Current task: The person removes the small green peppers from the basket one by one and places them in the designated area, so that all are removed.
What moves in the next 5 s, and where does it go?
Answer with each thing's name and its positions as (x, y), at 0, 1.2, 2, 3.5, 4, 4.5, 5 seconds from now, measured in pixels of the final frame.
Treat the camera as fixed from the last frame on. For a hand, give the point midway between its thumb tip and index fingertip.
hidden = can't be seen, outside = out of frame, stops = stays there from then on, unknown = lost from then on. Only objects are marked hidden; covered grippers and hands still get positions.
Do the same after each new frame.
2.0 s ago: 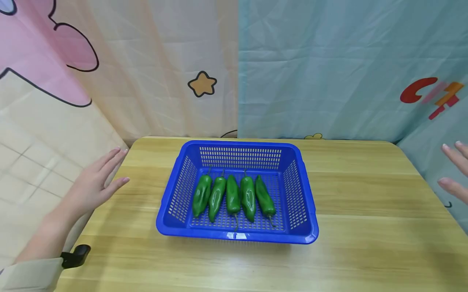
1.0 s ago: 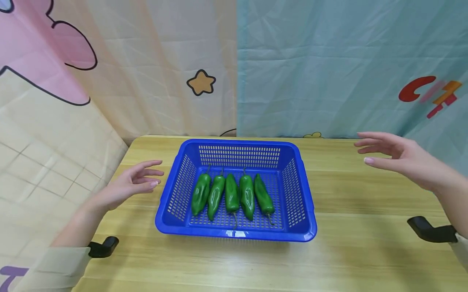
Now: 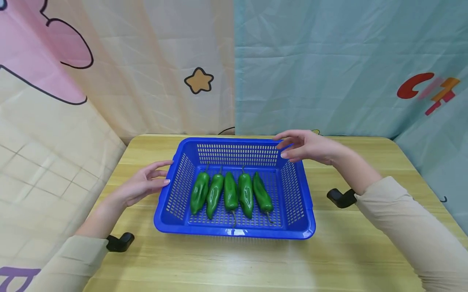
green pepper: (262, 194) (262, 194) (262, 196) (258, 185) (257, 173) (264, 167) (280, 157)
right hand: (277, 148) (250, 169) (253, 187) (249, 177) (249, 164) (258, 156) (276, 147)

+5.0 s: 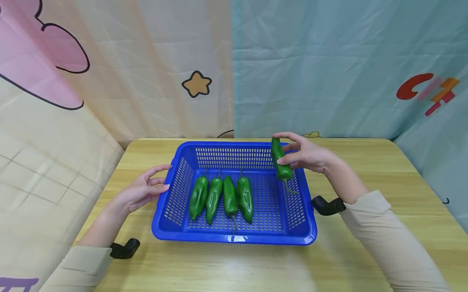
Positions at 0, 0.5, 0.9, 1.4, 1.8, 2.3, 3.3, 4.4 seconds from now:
green pepper: (281, 161) (301, 157) (313, 157) (323, 162) (323, 165) (321, 168) (315, 170) (310, 166)
right hand: (276, 150) (296, 146) (310, 146) (320, 151) (321, 155) (319, 159) (312, 161) (308, 157)

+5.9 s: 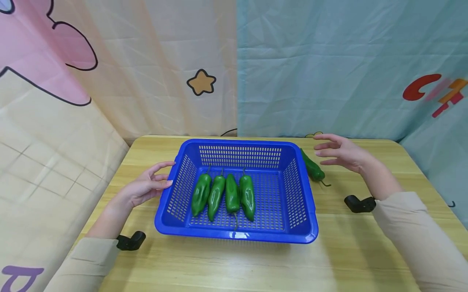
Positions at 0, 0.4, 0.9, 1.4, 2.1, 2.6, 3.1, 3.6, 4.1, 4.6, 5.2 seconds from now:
green pepper: (247, 196) (247, 196) (247, 196) (247, 196) (247, 196) (247, 196) (248, 197) (246, 193) (246, 190) (245, 185) (247, 178)
right hand: (315, 145) (304, 146) (278, 149) (256, 154) (245, 173) (243, 184) (242, 188) (241, 185) (241, 180) (242, 173) (246, 168)

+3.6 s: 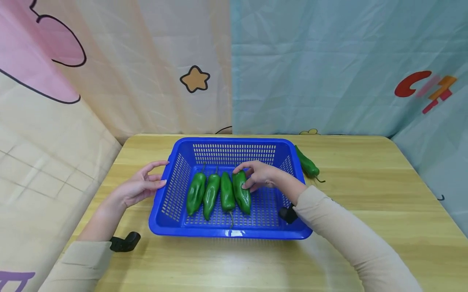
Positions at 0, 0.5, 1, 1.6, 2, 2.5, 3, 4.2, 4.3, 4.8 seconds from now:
green pepper: (241, 191) (241, 188) (240, 183) (243, 176) (245, 174) (251, 164) (260, 159) (299, 151) (302, 150) (317, 151)
right hand: (237, 183) (237, 178) (237, 172) (241, 166) (243, 163) (252, 154) (262, 149) (303, 141) (307, 140) (324, 141)

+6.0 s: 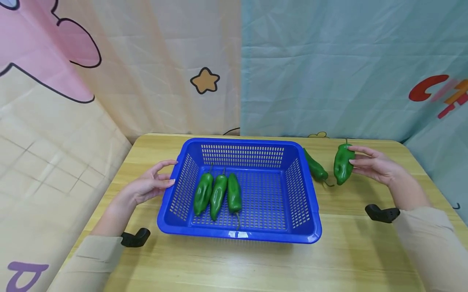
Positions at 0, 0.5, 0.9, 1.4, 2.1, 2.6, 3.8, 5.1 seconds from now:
green pepper: (343, 163) (340, 169) (335, 170) (329, 168) stops
right hand: (352, 155) (347, 161) (340, 165) (332, 161) (331, 159) (343, 151) (287, 151) (234, 180)

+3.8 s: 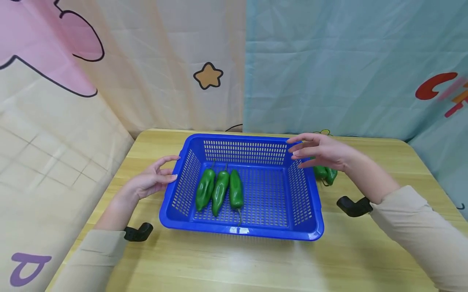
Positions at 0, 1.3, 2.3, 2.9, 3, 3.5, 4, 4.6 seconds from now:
right hand: (290, 148) (237, 177) (229, 184) (228, 185) (228, 184) (229, 185) stops

